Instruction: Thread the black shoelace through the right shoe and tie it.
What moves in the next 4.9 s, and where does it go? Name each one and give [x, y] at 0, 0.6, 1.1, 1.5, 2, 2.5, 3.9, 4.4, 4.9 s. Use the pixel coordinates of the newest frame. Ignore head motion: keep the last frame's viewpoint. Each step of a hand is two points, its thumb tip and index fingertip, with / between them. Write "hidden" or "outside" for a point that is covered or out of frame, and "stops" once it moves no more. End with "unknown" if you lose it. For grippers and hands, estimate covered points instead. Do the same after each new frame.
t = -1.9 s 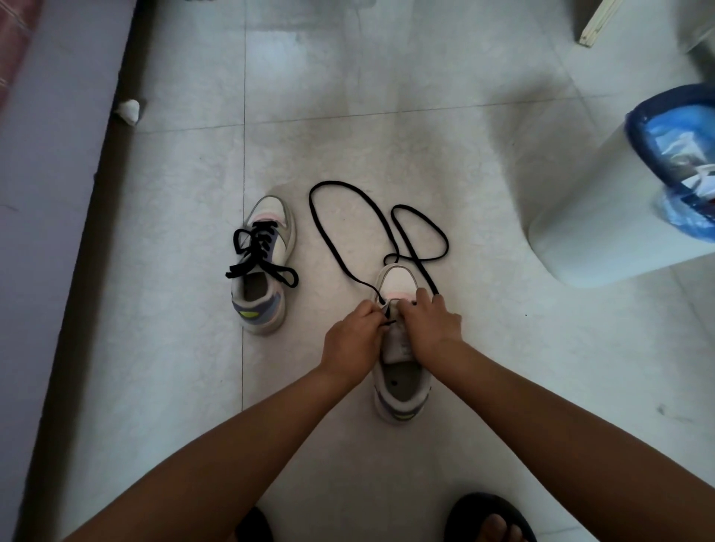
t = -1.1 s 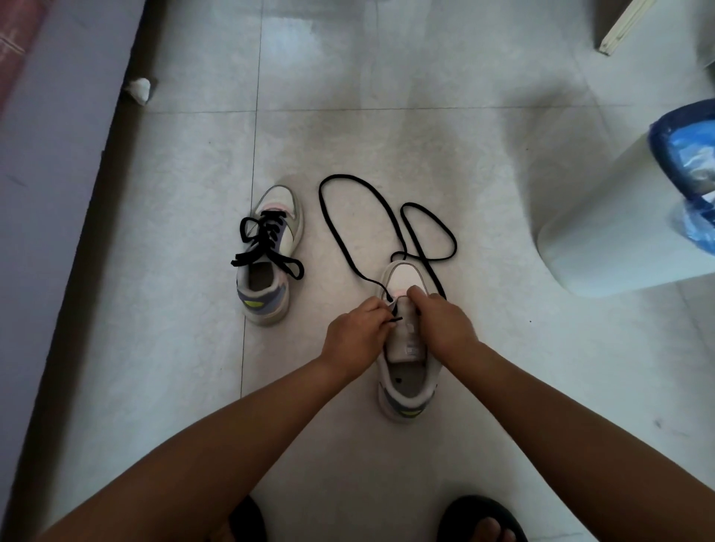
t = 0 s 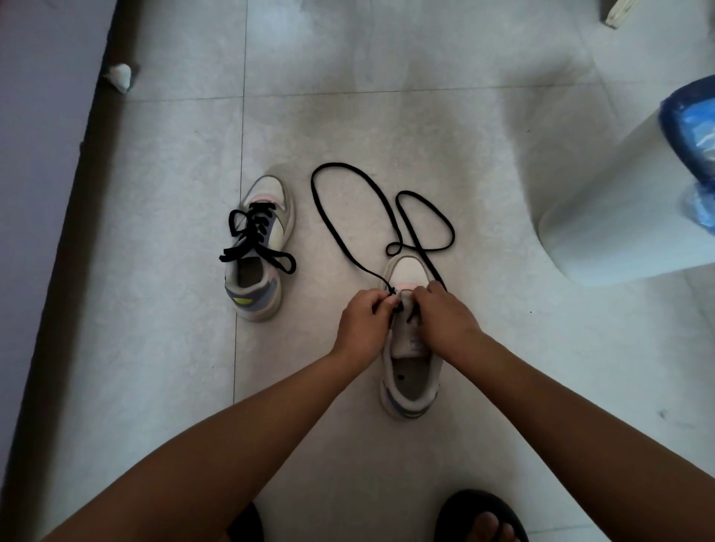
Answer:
white and grey sneaker: [409, 339] [414, 345] [408, 364] [410, 366] [408, 363] [416, 357] [384, 316] [383, 332] [388, 336]
black shoelace: [394, 227] [397, 227] [399, 230] [399, 231] [399, 231] [400, 229] [414, 317] [412, 334] [396, 346]
left hand: [392, 295]/[395, 302] [408, 293]/[403, 296] [394, 309]/[401, 308] [392, 312]/[403, 309] [444, 370]/[386, 320] [424, 343]/[385, 316] [392, 301]/[357, 294] [376, 312]/[350, 298] [390, 318]/[357, 302]
right hand: [420, 313]/[416, 296] [417, 303]/[416, 299] [405, 312]/[404, 311] [405, 314]/[405, 312] [405, 312]/[402, 315] [426, 330]/[417, 323] [405, 293]/[414, 302] [382, 305]/[384, 302] [391, 407]/[413, 417]

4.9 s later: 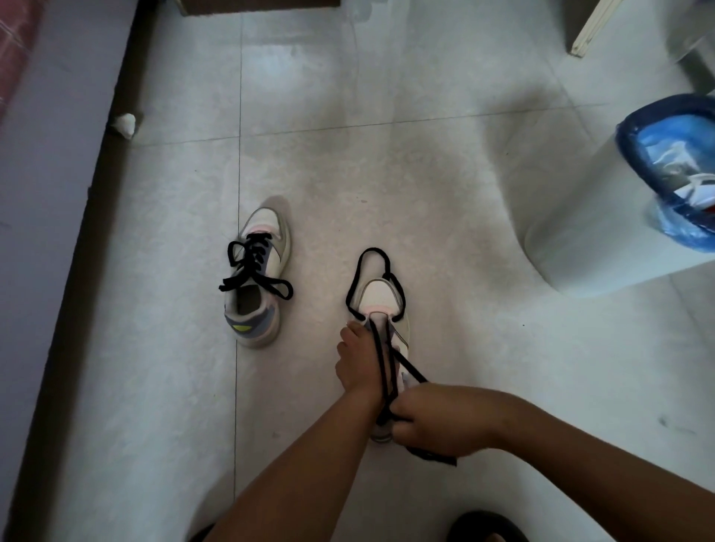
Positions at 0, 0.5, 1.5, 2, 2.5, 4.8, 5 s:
white and grey sneaker: [383, 355] [383, 357] [380, 376] [380, 376] [380, 376] hidden [380, 351]
black shoelace: [390, 364] [401, 357] [436, 236] [459, 317] [398, 323] hidden [427, 396]
left hand: [385, 337]/[353, 324] [396, 333]/[356, 299] [440, 170]/[470, 193] [411, 114]/[447, 138] [399, 204]/[414, 211] unknown
right hand: [387, 424]/[410, 434] [401, 389]/[417, 401] [671, 149]/[610, 113] [550, 159]/[535, 142] [428, 231]/[404, 230] unknown

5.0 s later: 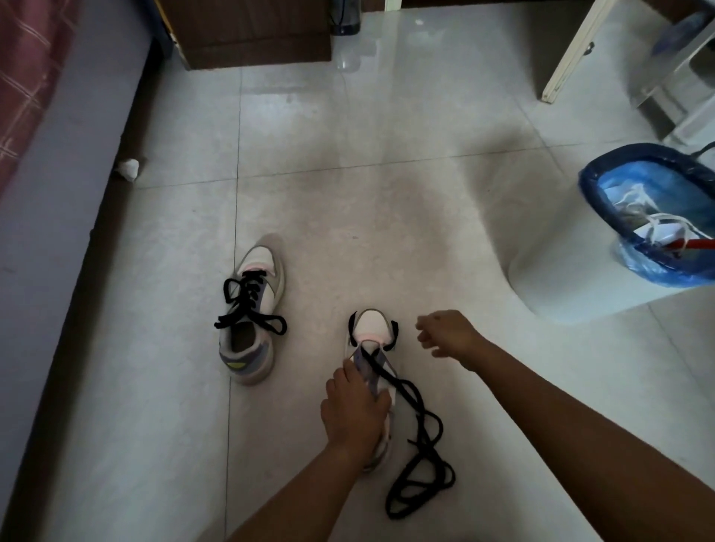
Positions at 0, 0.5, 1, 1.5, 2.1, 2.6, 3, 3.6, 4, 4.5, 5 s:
black shoelace: [420, 430] [420, 415] [413, 439] [400, 444] [407, 410] [405, 417] [402, 443] [370, 409] [408, 423] stops
left hand: [384, 383]/[349, 354] [382, 383]/[347, 353] [378, 382]/[346, 356] [378, 414]/[346, 383] [390, 421]/[348, 385] [377, 393]/[342, 365] [377, 405]/[346, 377] [377, 382]/[343, 350] [360, 362]/[353, 351] [379, 350]/[372, 341] [376, 343]/[376, 346]
right hand: [411, 316]/[418, 331] [374, 305]/[367, 312] [379, 377]/[391, 373] [375, 391]/[380, 398] [385, 312]/[390, 323] [375, 357]/[392, 338] [385, 383]/[383, 376] [369, 432]/[369, 415] [376, 344]/[377, 340] [393, 347]/[390, 341] [390, 348]/[381, 353]

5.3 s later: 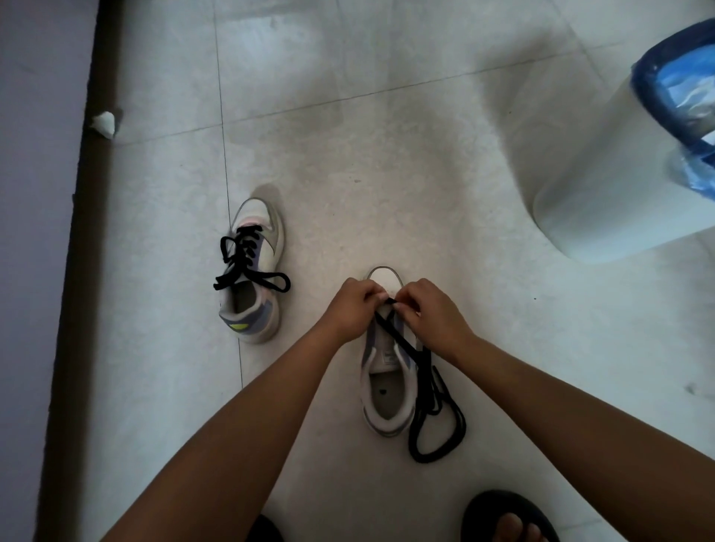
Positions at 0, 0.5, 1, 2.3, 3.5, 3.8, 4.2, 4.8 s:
white and grey sneaker: [387, 353] [389, 358] [389, 361] [385, 367] [375, 375] stops
black shoelace: [426, 377] [426, 381] [426, 382] [411, 381] [402, 409] [408, 412] [416, 388] [379, 342]
left hand: [381, 293]/[385, 304] [393, 318]/[385, 314] [385, 320]/[388, 319] [352, 342]/[360, 344] [373, 392]/[384, 401] [364, 369]/[375, 390] [336, 343]/[352, 352] [287, 258]/[295, 289]
right hand: [398, 303]/[398, 302] [405, 308]/[401, 308] [402, 310]/[398, 308] [380, 378]/[404, 346] [388, 362]/[381, 380] [378, 377]/[379, 401] [417, 357]/[398, 359] [597, 265]/[591, 298]

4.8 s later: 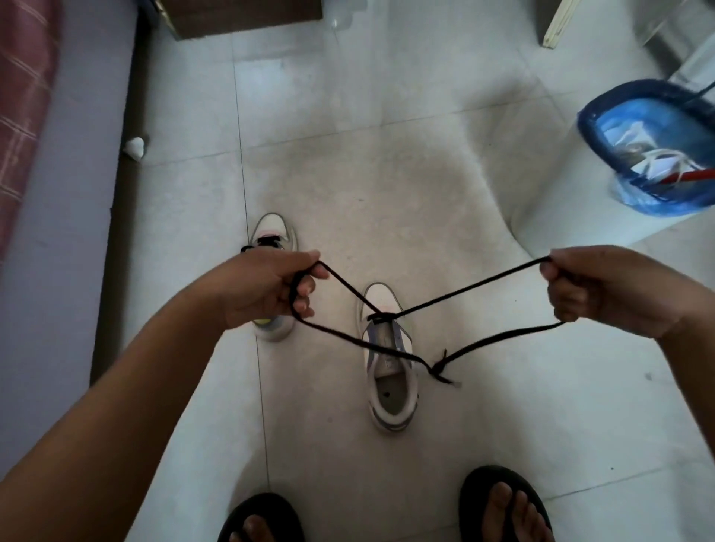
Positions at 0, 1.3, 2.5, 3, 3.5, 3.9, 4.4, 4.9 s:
black shoelace: [393, 317] [366, 304] [388, 317] [387, 318] [386, 319] [386, 320] [382, 319] [379, 319]

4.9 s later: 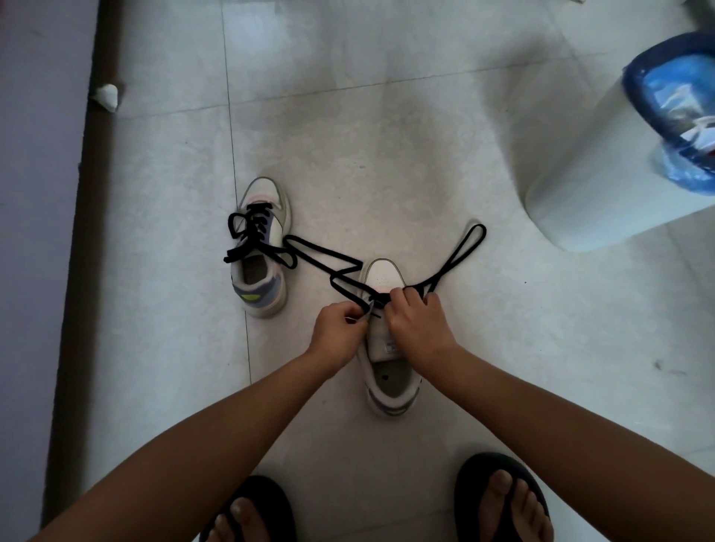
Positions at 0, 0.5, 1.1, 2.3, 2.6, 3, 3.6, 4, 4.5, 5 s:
white and grey sneaker: [387, 339] [384, 340] [384, 338] [395, 304] [389, 291] [385, 282] [385, 282] [386, 284] [378, 279] [375, 266]
black shoelace: [380, 297] [377, 294] [376, 294] [392, 270] [391, 258] [391, 284] [391, 295] [397, 275] [395, 292] [398, 332]
left hand: [370, 312]/[371, 320] [366, 317]/[373, 314] [361, 324]/[371, 313] [414, 337]/[375, 291] [407, 311]/[371, 276] [361, 273]/[368, 283] [397, 372]/[384, 400] [399, 298]/[373, 272] [397, 287]/[363, 272] [389, 281]/[356, 259]
right hand: [406, 339]/[401, 330] [384, 313]/[377, 297] [377, 312]/[372, 306] [428, 299]/[417, 316] [444, 360]/[432, 372] [406, 368]/[409, 376] [399, 270]/[376, 292] [398, 271]/[390, 284] [413, 309]/[405, 340] [415, 398]/[447, 432]

